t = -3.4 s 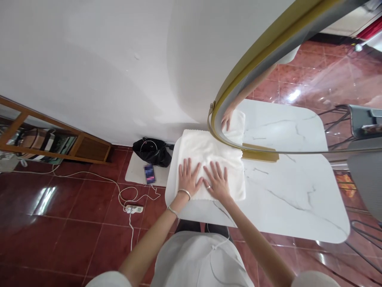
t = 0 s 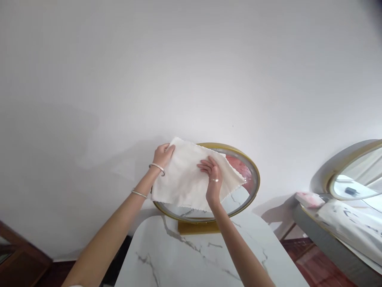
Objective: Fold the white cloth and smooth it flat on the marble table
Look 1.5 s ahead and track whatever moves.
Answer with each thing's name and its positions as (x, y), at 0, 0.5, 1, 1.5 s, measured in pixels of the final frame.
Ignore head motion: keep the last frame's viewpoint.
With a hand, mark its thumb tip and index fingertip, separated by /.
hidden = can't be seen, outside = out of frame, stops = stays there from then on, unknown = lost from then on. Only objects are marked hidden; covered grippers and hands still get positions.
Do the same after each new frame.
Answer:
white cloth with scalloped edge: (193, 175) (201, 177) (193, 180) (216, 173)
left hand: (173, 143)/(170, 150) (196, 145)/(200, 135) (162, 157)/(165, 167) (222, 148)/(224, 142)
right hand: (216, 168)/(207, 154) (206, 170)/(221, 160) (181, 172)/(177, 159) (227, 152)/(237, 145)

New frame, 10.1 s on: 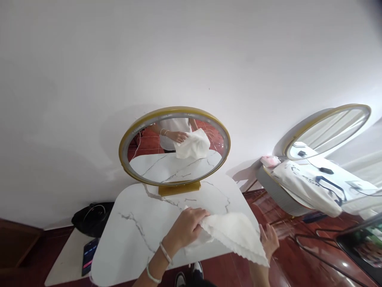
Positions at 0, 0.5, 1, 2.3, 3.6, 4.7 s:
white cloth with scalloped edge: (232, 233) (224, 241) (222, 229) (233, 209) (227, 216) (219, 201)
left hand: (196, 225)/(210, 221) (192, 217)/(194, 216) (197, 207)/(193, 211) (196, 200)/(193, 202) (206, 197)/(204, 190) (204, 180)/(200, 183)
right hand: (250, 230)/(246, 220) (249, 230)/(242, 228) (246, 208)/(239, 200) (272, 199)/(271, 197) (236, 186)/(236, 180) (214, 182)/(214, 175)

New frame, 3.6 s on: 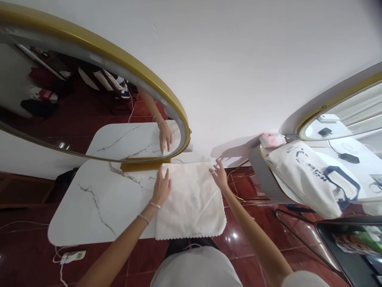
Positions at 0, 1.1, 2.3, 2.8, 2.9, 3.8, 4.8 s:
white cloth with scalloped edge: (190, 200) (190, 182) (193, 181) (191, 181) (192, 174) (187, 200) (139, 204)
left hand: (170, 179)/(171, 170) (178, 158)/(176, 159) (192, 174)/(191, 163) (184, 197)/(183, 184) (185, 187)/(184, 175) (161, 172)/(161, 172) (137, 179)/(139, 168)
right hand: (211, 169)/(214, 162) (190, 160)/(192, 153) (198, 167)/(201, 158) (200, 187)/(205, 173) (199, 176)/(204, 164) (193, 214)/(193, 199) (142, 216)/(145, 198)

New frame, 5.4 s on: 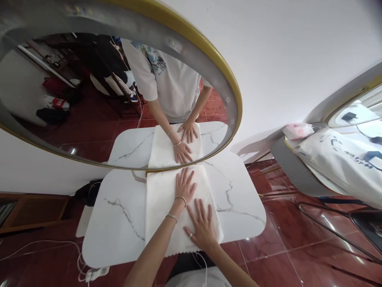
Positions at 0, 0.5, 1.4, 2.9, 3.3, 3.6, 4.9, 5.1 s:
white cloth with scalloped edge: (181, 207) (153, 216) (131, 217) (135, 195) (132, 196) (126, 211) (125, 220) (135, 220)
left hand: (195, 184)/(194, 172) (171, 187)/(178, 176) (154, 191)/(157, 179) (131, 179)/(126, 169) (119, 197)/(118, 186) (110, 225)/(107, 211) (108, 232)/(105, 218) (122, 229)/(117, 215)
right hand: (186, 226)/(188, 206) (158, 235)/(161, 211) (137, 234)/(138, 215) (138, 176)/(146, 167) (133, 183)/(133, 176) (115, 225)/(115, 208) (117, 250)/(112, 230) (132, 247)/(126, 228)

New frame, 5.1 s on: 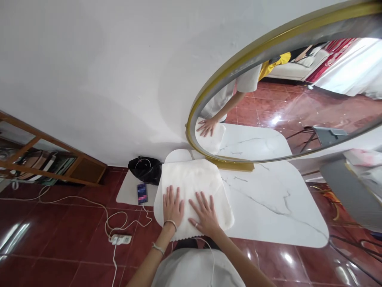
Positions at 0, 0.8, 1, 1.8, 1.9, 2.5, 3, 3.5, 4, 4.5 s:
white cloth with scalloped edge: (194, 196) (198, 196) (188, 196) (213, 195) (235, 197) (336, 89) (325, 101) (305, 119) (291, 104) (232, 122)
left hand: (181, 200)/(179, 188) (183, 198)/(184, 186) (171, 198)/(168, 188) (204, 201)/(201, 192) unknown
right hand: (190, 218)/(189, 200) (191, 216)/(190, 197) (184, 225)/(182, 203) unknown

